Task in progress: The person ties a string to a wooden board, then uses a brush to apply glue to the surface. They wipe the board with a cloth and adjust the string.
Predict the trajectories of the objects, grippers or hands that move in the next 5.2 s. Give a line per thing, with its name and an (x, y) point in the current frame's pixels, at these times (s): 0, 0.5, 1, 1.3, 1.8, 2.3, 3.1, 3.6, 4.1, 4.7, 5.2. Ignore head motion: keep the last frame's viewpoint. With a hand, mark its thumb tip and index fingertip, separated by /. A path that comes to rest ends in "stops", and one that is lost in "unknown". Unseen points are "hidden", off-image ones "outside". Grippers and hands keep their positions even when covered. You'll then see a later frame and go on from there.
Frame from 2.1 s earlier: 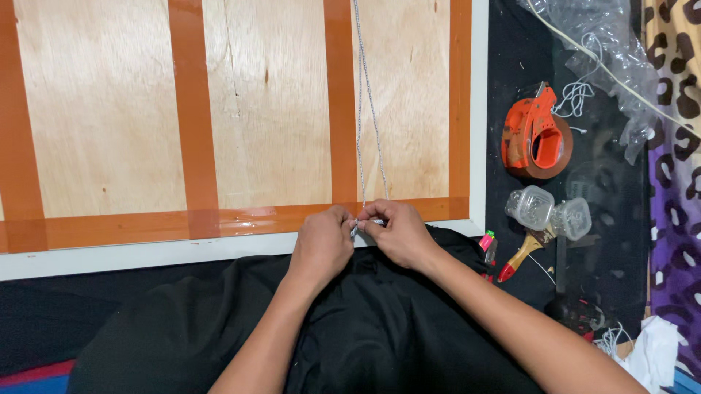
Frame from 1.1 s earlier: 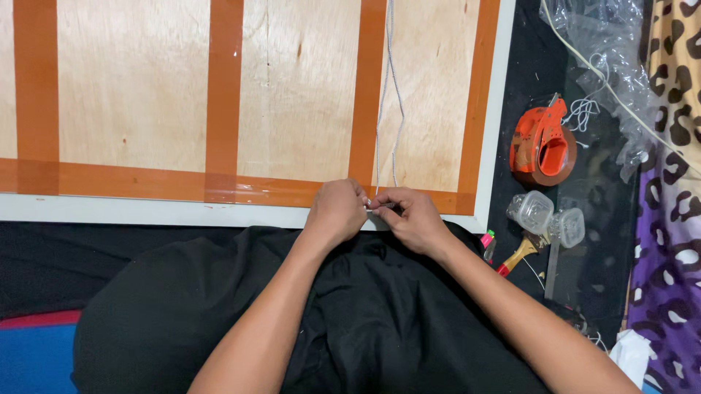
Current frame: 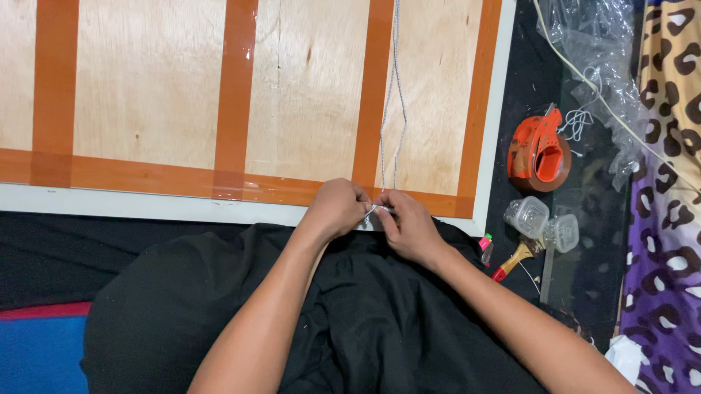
left hand: (367, 205)/(364, 208) (368, 205)/(366, 202) (380, 196)/(358, 211) (371, 209)/(350, 214) (371, 213)/(366, 206) (364, 201)/(363, 211) (371, 200)/(356, 204) (368, 198)/(360, 202) stops
right hand: (377, 210)/(379, 205) (380, 209)/(378, 207) (378, 211)/(377, 208) (381, 211)/(379, 207) (379, 209)/(378, 203) (380, 207)/(374, 203) (377, 206)/(376, 204) (401, 201)/(401, 203) (404, 201)/(403, 199) (400, 212)/(398, 204) (391, 203)/(394, 202)

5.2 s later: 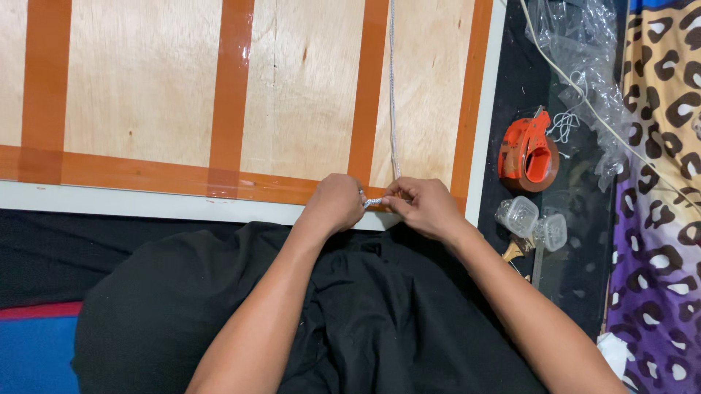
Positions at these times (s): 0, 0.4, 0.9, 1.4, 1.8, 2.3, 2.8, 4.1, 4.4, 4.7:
white hanging string: (392, 123) (395, 118) (392, 116) (391, 121) (392, 121) (391, 121) (390, 113) (402, 123) (403, 124) (379, 128)
left hand: (365, 198)/(358, 201) (363, 198)/(354, 203) (362, 197)/(357, 201) (364, 200)/(358, 203) (362, 193)/(356, 172) (360, 197)/(360, 179) (356, 199)/(361, 186) (357, 193)/(355, 177) stops
right hand: (385, 200)/(388, 199) (386, 197)/(386, 194) (390, 202)/(391, 200) (379, 210)/(379, 192) (382, 213)/(382, 204) (374, 206)/(380, 205) (384, 203)/(384, 202) (381, 210)/(381, 206) (385, 207)/(385, 205) (366, 220)/(370, 222)

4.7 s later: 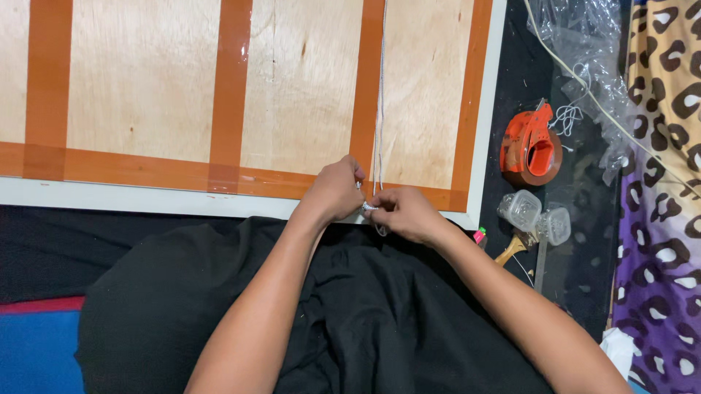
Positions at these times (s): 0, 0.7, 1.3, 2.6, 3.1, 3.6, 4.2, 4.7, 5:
white hanging string: (380, 125) (378, 124) (382, 122) (382, 124) (383, 127) (374, 141) (378, 141) stops
left hand: (357, 194)/(357, 176) (354, 196)/(346, 197) (355, 201)/(341, 206) (355, 200)/(338, 200) (385, 201)/(374, 196) (371, 174)/(355, 172) (378, 165)/(361, 172) (345, 199)/(352, 193) (352, 204)/(352, 200)
right hand: (367, 216)/(372, 218) (365, 213)/(366, 212) (368, 212)/(372, 214) (360, 215)/(359, 196) (391, 184)/(387, 169) (369, 199)/(368, 196) (358, 201)/(361, 202) (371, 190)/(371, 198) (375, 194)/(375, 193)

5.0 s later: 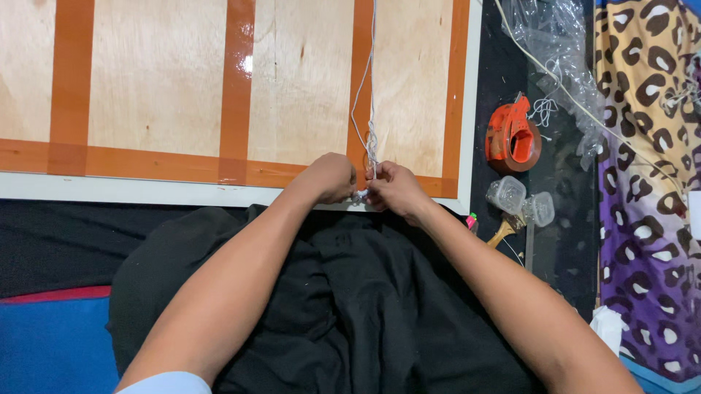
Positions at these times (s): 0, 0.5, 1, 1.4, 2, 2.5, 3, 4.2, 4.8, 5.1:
white hanging string: (371, 131) (364, 138) (370, 140) stops
left hand: (348, 193)/(348, 189) (362, 196)/(339, 193) (355, 197)/(351, 191) (355, 192)/(344, 188) (347, 190)/(338, 186) (337, 199)/(330, 190) (344, 188)/(337, 193) (360, 198)/(353, 187) (359, 196)/(338, 189) (346, 190)/(329, 191)
right hand: (370, 181)/(369, 181) (366, 189)/(369, 186) (373, 183)/(377, 183) (365, 199)/(365, 190) (357, 200)/(362, 192) (362, 198)/(363, 191) (358, 196)/(359, 193) (364, 200)/(363, 194) (364, 201)/(366, 198) (366, 202)/(368, 199)

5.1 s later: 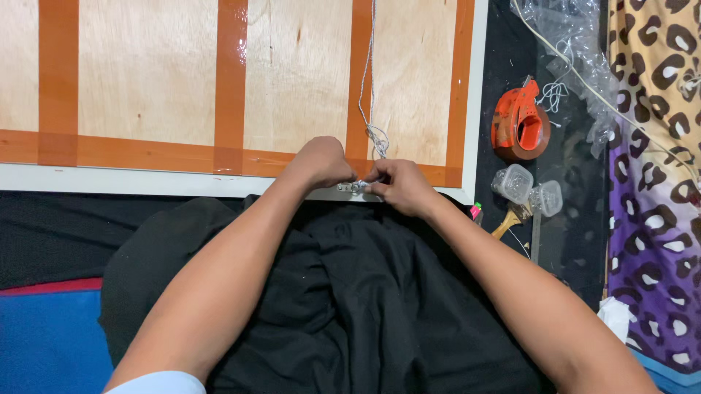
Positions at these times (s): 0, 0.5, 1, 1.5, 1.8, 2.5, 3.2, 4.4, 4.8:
left hand: (347, 177)/(330, 177) (359, 182)/(346, 179) (365, 184)/(350, 180) (374, 181)/(352, 177) (365, 186)/(345, 181) (356, 187)/(344, 184) (361, 184)/(347, 179) (360, 187)/(344, 186) (365, 175)/(346, 177)

